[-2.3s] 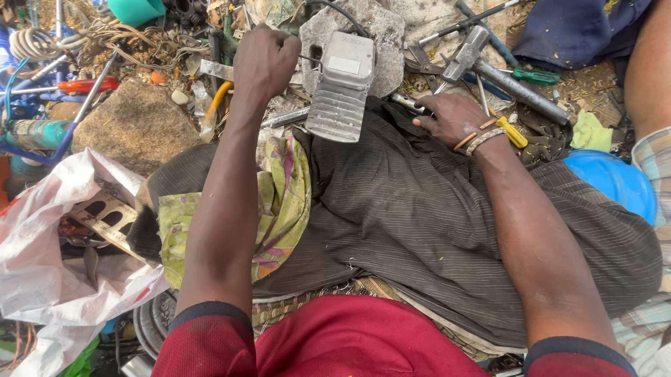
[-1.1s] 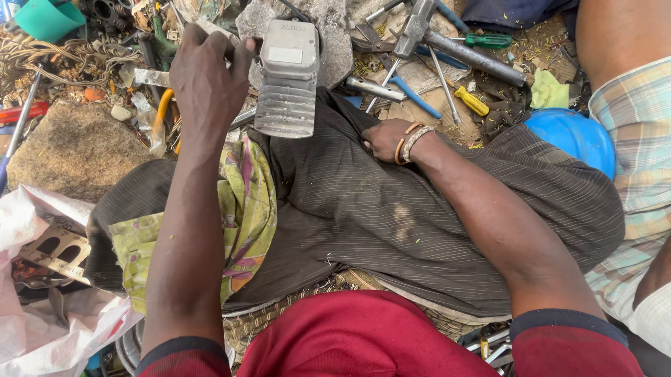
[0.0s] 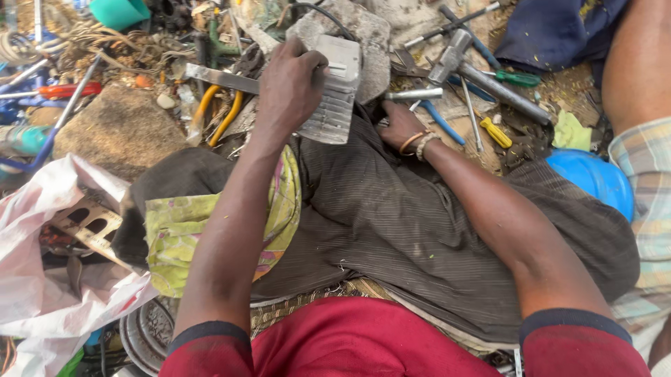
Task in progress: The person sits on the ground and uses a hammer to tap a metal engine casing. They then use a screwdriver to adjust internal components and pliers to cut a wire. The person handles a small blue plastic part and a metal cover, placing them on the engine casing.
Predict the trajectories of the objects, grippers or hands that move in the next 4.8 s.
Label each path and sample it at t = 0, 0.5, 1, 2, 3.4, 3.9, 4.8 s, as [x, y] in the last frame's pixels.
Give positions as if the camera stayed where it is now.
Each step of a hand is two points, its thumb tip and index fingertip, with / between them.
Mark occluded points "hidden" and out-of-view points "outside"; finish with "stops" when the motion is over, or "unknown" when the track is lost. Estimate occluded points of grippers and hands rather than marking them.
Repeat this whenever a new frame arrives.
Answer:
finned grey metal casing: [331, 107] [331, 107] [331, 107] [331, 107] [314, 103] [302, 105] [308, 108]
grey metal cover: [339, 62] [339, 62] [339, 62] [339, 62] [319, 61] [312, 64] [320, 53]
thin dark hex key: [334, 67] hidden hidden [309, 61] hidden hidden hidden
left hand: [322, 67]/[321, 63] [319, 62]/[306, 63] [319, 61]/[305, 58] [304, 44]/[298, 69] [279, 58]/[283, 60] [281, 69]/[284, 69] [325, 76]/[324, 67]
right hand: [372, 123]/[379, 108] [379, 105]/[390, 106] [405, 97]/[405, 102] [433, 72]/[444, 68] [328, 34]/[348, 62] [305, 40]/[331, 57] [318, 66]/[317, 52]

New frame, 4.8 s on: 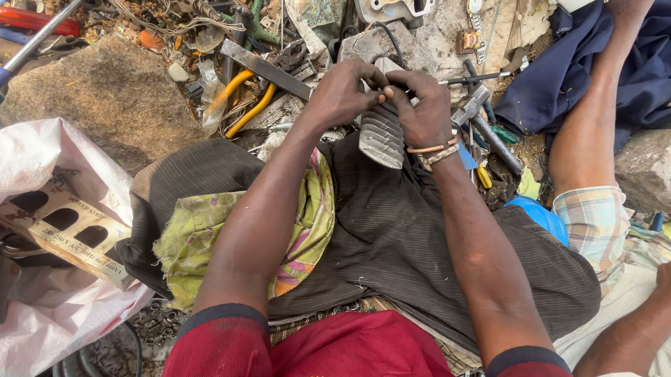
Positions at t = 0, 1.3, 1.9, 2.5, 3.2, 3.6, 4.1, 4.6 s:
grey metal cover: [388, 75] [397, 88] stops
blue holder with hex keys: [467, 158] hidden hidden [455, 156] [455, 149] [458, 156] [473, 173] [482, 209]
left hand: [384, 97]/[382, 88] [391, 81]/[382, 79] [386, 86]/[379, 88] [378, 84]/[373, 80] [384, 84]/[380, 79] [464, 170]/[457, 158] [466, 172]/[463, 149] [475, 203]/[475, 184]
right hand: [387, 88]/[390, 74] [461, 155]/[451, 149] [449, 152]/[452, 141] [452, 158]/[468, 161] [445, 157]/[461, 157] [447, 161]/[466, 156] [464, 182]/[472, 164] [599, 215]/[624, 196]

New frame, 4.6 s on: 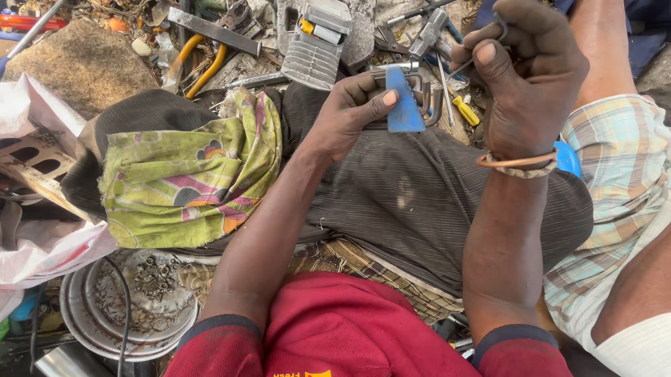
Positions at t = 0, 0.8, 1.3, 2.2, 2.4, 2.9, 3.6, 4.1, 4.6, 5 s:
blue holder with hex keys: [404, 102] [398, 109] [395, 116] [393, 120] [399, 110] [387, 84] [406, 94] outside outside outside
thin dark hex key: [477, 52] [422, 79] [413, 89] [408, 96] [419, 89] [403, 58] hidden hidden hidden hidden
dark pinstriped cloth: [388, 194] [388, 194] [388, 194] [388, 194] [388, 194] [388, 194] [388, 194] [375, 194] [367, 181] [381, 179]
left hand: [393, 97]/[404, 85] [386, 106]/[397, 73] [378, 93]/[401, 77] [382, 99]/[405, 82] [388, 99]/[401, 75] [369, 70]/[381, 49] [404, 86]/[410, 65] [381, 131]/[385, 104] [365, 134]/[368, 116] [344, 126]/[346, 105]
right hand: [480, 45]/[501, 12] [437, 68]/[463, 59] [438, 74]/[455, 77] [433, 79]/[454, 85] [444, 73]/[467, 77] [418, 69]/[431, 50] [405, 105]/[418, 72] outside outside [563, 327]/[572, 320]

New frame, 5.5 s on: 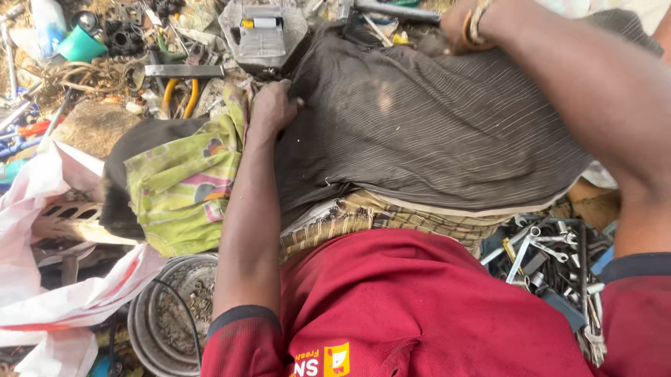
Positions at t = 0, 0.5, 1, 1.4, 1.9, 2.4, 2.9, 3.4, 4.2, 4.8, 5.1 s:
finned grey metal casing: [261, 42] [261, 42] [261, 42] [261, 42] [261, 42] [261, 42] [261, 42] [261, 42] [261, 42] [275, 41] [241, 3]
grey metal cover: [261, 12] [261, 12] [261, 12] [261, 12] [261, 12] [261, 12] [261, 12] [261, 12] [261, 12] outside outside
blue holder with hex keys: [612, 273] [609, 257] [609, 257] [609, 257] [609, 257] hidden hidden hidden hidden hidden hidden
dark pinstriped cloth: [377, 120] [383, 55] [376, 53] [369, 55] [391, 116] [385, 80] [387, 95] [401, 141] [371, 126] [337, 106] [337, 106]
left hand: [306, 95]/[288, 77] [311, 6]/outside [432, 117]/[431, 105] [438, 96]/[432, 82] [500, 189]/[501, 175] [342, 90]/[339, 89] [357, 126]/[363, 121] [369, 150]/[369, 151] outside/[209, 8] [271, 35]/[249, 24] outside
right hand: [439, 49]/[453, 33] [461, 29]/[473, 9] [484, 47]/outside [517, 67]/[519, 58] [541, 82]/[555, 84] outside outside [395, 71]/[402, 68] outside [249, 9]/outside outside

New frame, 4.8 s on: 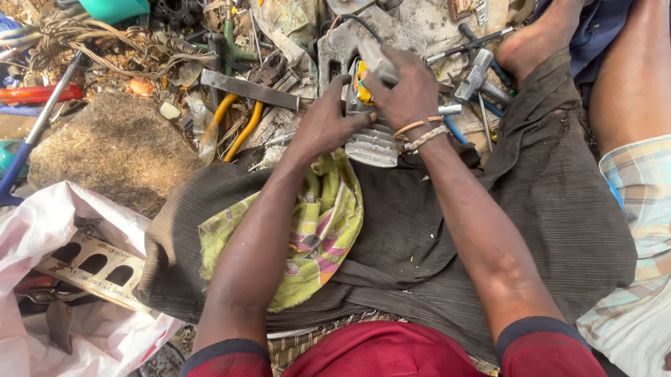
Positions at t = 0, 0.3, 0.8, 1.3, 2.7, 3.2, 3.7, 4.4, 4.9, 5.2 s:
finned grey metal casing: [372, 128] [370, 123] [370, 112] stops
grey metal cover: [380, 63] [401, 83] [397, 120] [390, 130] [433, 146] [399, 174] [417, 165] [422, 130] [462, 82] [457, 94]
white plastic liner sheet: hidden hidden [394, 124] [388, 132] [433, 147] [399, 175] hidden hidden hidden hidden
left hand: [372, 121]/[345, 76] [360, 84]/[357, 60] [341, 104]/[358, 99] [346, 81]/[354, 94] outside [391, 157]/[384, 122] [345, 145]/[393, 127] [389, 317]/[386, 304] [391, 320]/[382, 297] [390, 313]/[381, 299]
right hand: [358, 75]/[384, 43] [389, 95]/[403, 83] [397, 106]/[409, 92] [401, 105]/[397, 94] [439, 134]/[433, 120] [419, 199]/[421, 153] [400, 197]/[450, 157] [443, 129]/[441, 112] [495, 96]/[484, 86] [463, 88]/[470, 83]

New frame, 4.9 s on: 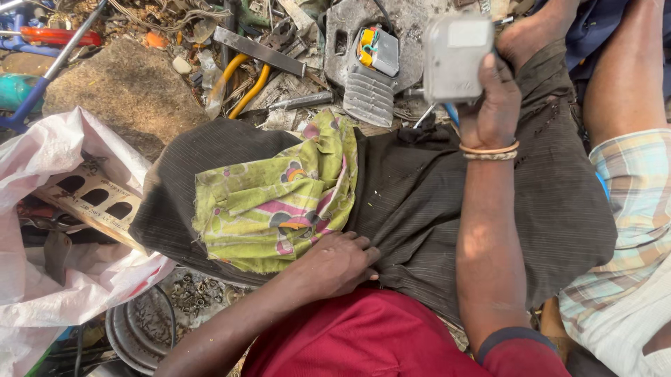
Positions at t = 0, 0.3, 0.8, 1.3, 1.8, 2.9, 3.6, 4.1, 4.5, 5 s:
grey metal cover: [458, 59] [454, 74] [489, 93] [447, 148] [435, 150] [438, 140] [313, 146] hidden hidden hidden
white plastic liner sheet: hidden hidden hidden [447, 147] [438, 148] [340, 122] hidden hidden hidden hidden
left hand: [375, 280]/[367, 260] [374, 271]/[367, 259] [405, 189]/[401, 174] [440, 170]/[440, 136] [461, 152]/[439, 126] [306, 98]/[301, 73] [294, 107]/[298, 77] unknown
right hand: [487, 72]/[479, 66] [460, 68]/[467, 66] [500, 101]/[471, 83] [513, 137]/[446, 106] [483, 144]/[433, 120] [497, 127]/[432, 100] [435, 124]/[401, 128] [424, 131]/[397, 125] [424, 135]/[403, 127] [419, 99]/[422, 92]

